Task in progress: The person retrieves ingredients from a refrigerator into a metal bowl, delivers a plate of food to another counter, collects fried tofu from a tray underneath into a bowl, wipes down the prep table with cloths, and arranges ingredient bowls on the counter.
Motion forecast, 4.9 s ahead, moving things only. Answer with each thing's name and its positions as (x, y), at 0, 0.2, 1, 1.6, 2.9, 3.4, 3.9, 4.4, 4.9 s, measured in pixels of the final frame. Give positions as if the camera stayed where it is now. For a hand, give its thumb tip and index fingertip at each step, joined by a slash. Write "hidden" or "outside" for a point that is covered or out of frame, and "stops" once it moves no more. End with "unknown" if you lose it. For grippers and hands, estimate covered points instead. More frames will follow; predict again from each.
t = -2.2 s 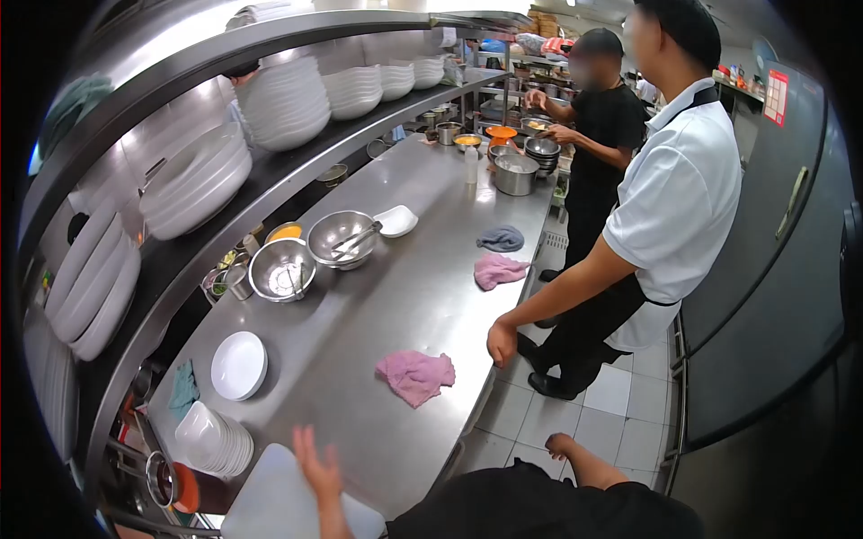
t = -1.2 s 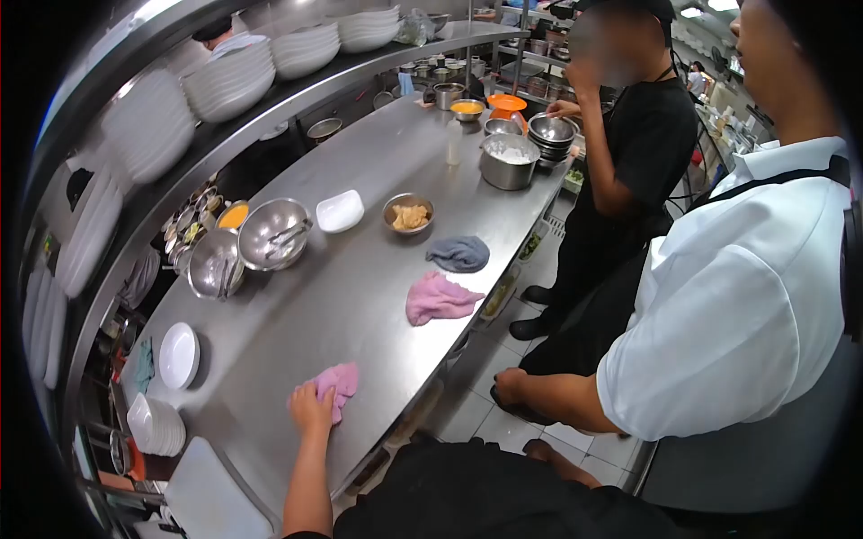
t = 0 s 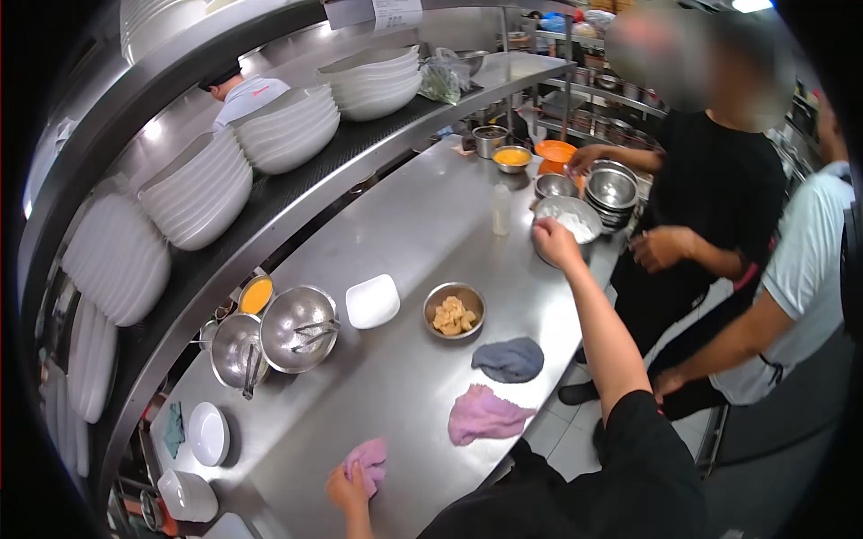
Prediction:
pink cloth: (367, 464) (362, 459) (353, 457) (336, 461) stops
empty steel bowl: (554, 186) (554, 186) (550, 184) (506, 255) outside outside outside outside outside
left hand: (355, 461)/(348, 468) (353, 456)/(346, 466) (349, 445)/(343, 458) (433, 524)/(420, 525) outside unknown
right hand: (538, 225)/(537, 223) (546, 183)/(548, 185) (537, 188)/(542, 187) (529, 226)/(516, 223) outside outside outside outside unknown

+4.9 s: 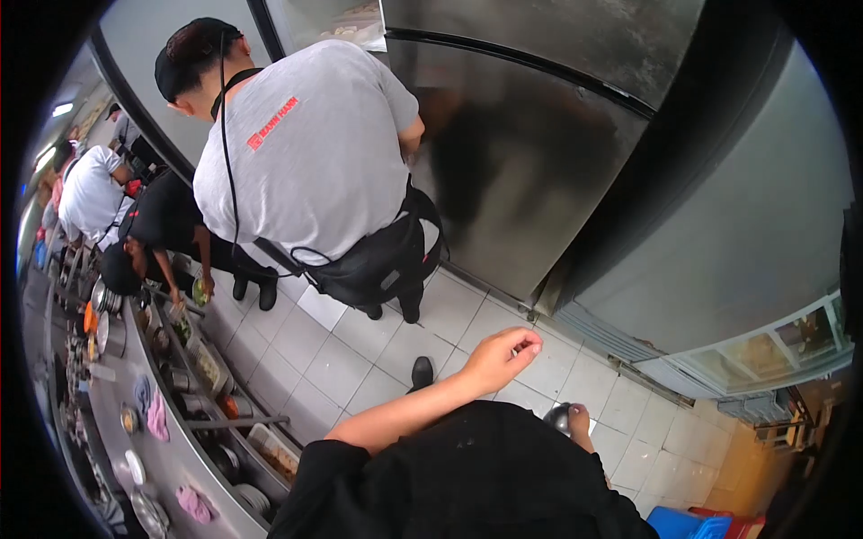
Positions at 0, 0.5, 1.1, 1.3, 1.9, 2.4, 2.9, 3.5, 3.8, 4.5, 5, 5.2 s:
empty steel bowl: (558, 418) (557, 417) (556, 415) (550, 414) (534, 394) (547, 394) (554, 389) (545, 389) (540, 388) (484, 315) (442, 262) (408, 236)
lower steel refrigerator door: (512, 168) (512, 168) (512, 168) (512, 168) (512, 168) (512, 168) (512, 168) (512, 168) (512, 168) (512, 168) (509, 165) (495, 171)
left hand: (537, 346)/(538, 341) (564, 405)/(559, 398) (538, 392)/(534, 387) (511, 380)/(509, 375) (498, 351)/(498, 347) (531, 347)/(527, 344) (533, 348)/(528, 345) (512, 344)/(511, 340) (502, 348)/(500, 343) (403, 146)/(400, 141) (409, 50)/(407, 58) (397, 64)/(396, 65)
right hand: (569, 403)/(572, 402) (559, 432)/(562, 433) (558, 407)/(562, 410) (548, 410)/(554, 412) (537, 395)/(544, 394) (552, 396)/(553, 398) (556, 386)/(560, 388) (548, 390)/(547, 396) (544, 392)/(548, 392) (516, 395)/(520, 395) (451, 268)/(453, 273) (419, 244)/(423, 250)

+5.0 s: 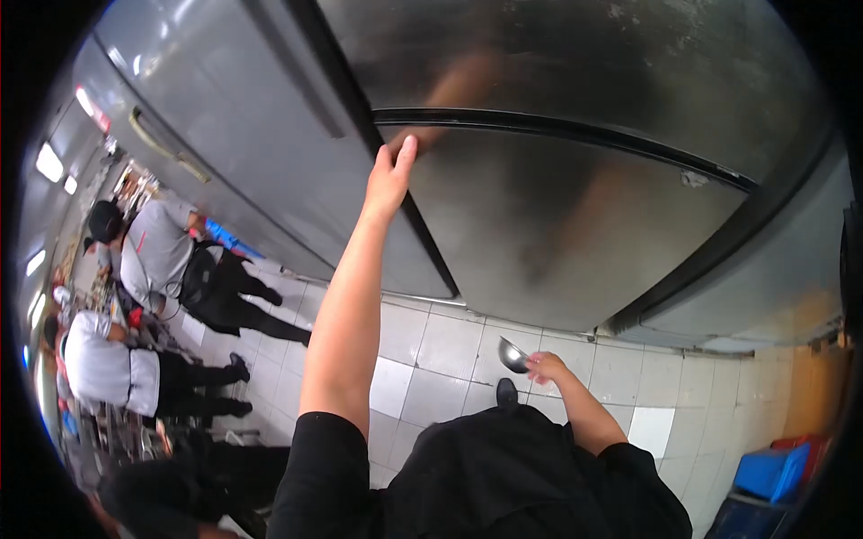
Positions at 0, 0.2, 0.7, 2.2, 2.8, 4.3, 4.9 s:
empty steel bowl: (512, 354) (472, 349) (392, 339) (477, 262) hidden (487, 254) hidden
lower steel refrigerator door: (553, 222) (543, 239) (594, 339) (618, 280) stops
steel bowl of tofu cubes: hidden hidden hidden (498, 226) (477, 259) (496, 231) (493, 246)
left hand: (409, 135)/(403, 142) (402, 168)/(395, 162) (359, 390)/(377, 369) (458, 252)/(453, 259) (451, 267)/(450, 272) (471, 239)/(466, 245) (465, 255)/(459, 260)
right hand: (525, 360)/(527, 361) (489, 357)/(493, 357) (405, 365)/(414, 358) (525, 234)/(524, 240) (524, 170)/(527, 153) (510, 209)/(504, 189) (538, 101)/(538, 92)

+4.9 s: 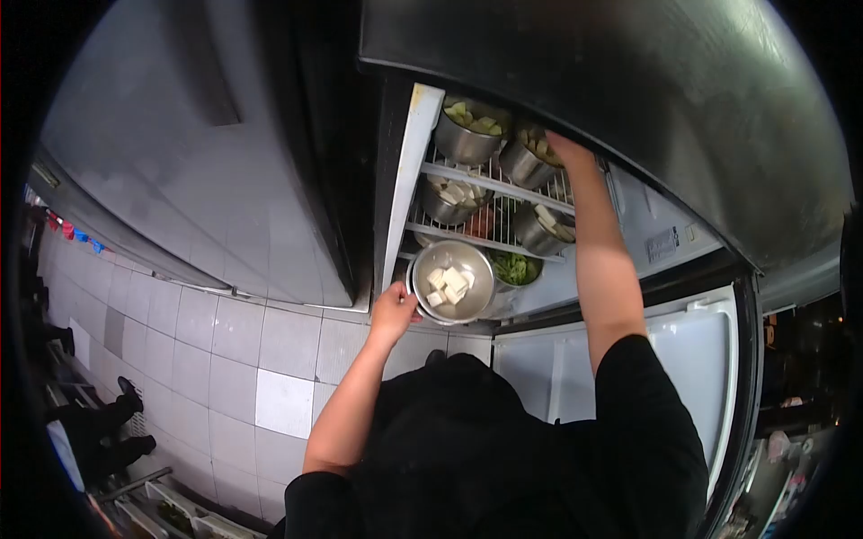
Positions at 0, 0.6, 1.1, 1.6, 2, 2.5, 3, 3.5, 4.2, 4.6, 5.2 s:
lower steel refrigerator door: (681, 377) (681, 377) (681, 377) (681, 377) (681, 377) (681, 377) (633, 328) (496, 215) (496, 215) hidden hidden
steel bowl of tofu cubes: (452, 280) (436, 298) (444, 305) (438, 305) (439, 304) (411, 321) (369, 340) (350, 343) (521, 425) (552, 516) outside
handful of carrot slices: hidden hidden hidden hidden hidden hidden hidden (504, 356) (528, 483) outside outside
left hand: (414, 291)/(407, 298) (400, 312)/(395, 319) (407, 316)/(400, 323) (400, 321)/(394, 328) (402, 316)/(396, 322) (391, 305)/(388, 310) (364, 328)/(361, 334) (347, 327)/(344, 333) (551, 409)/(545, 408) (600, 522)/(597, 520) outside
right hand: (549, 109)/(548, 97) (553, 51)/(553, 46) (553, 53)/(554, 51) (542, 27)/(544, 28) (574, 98)/(569, 98) (494, 466)/(494, 475) (585, 420)/(580, 409) (541, 336)/(530, 329) (580, 480)/(573, 479) outside outside

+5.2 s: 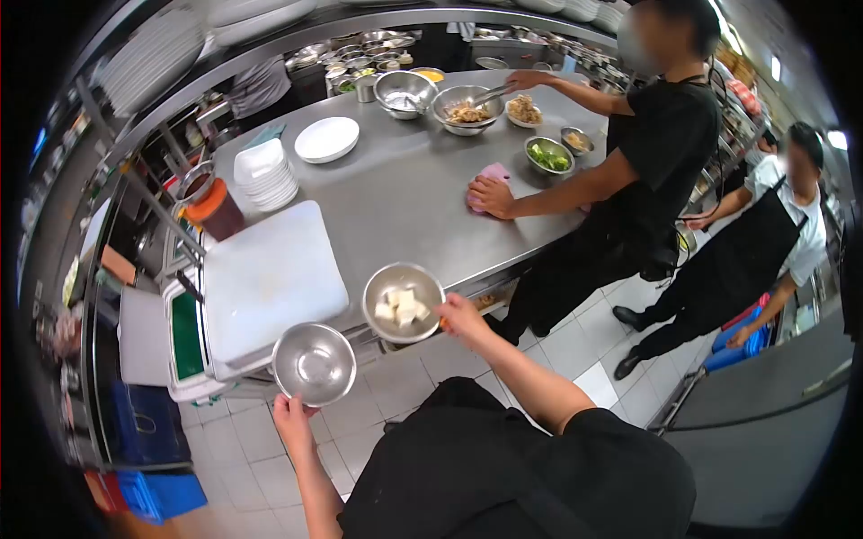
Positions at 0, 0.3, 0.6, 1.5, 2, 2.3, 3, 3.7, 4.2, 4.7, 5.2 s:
empty steel bowl: (314, 364) (287, 292) (282, 278) (263, 248) stops
steel bowl of tofu cubes: (403, 302) (409, 232) (409, 232) (366, 228) (176, 262) (202, 262) (270, 261) (414, 204) stops
handful of carrot slices: (444, 322) (476, 274) (500, 239) (555, 153) stops
left hand: (296, 389)/(299, 395) (273, 314)/(275, 322) (268, 292)/(276, 297) (310, 215)/(305, 203) (182, 251)/(170, 240) (155, 283)/(144, 278) (184, 263)/(175, 252) (234, 282)/(225, 277) stops
right hand: (435, 306)/(438, 308) (459, 216)/(463, 228) (545, 128)/(538, 143) (381, 188)/(387, 196) (175, 243)/(182, 239) (129, 296)/(129, 290) (287, 234)/(289, 242) (427, 217)/(421, 228) stops

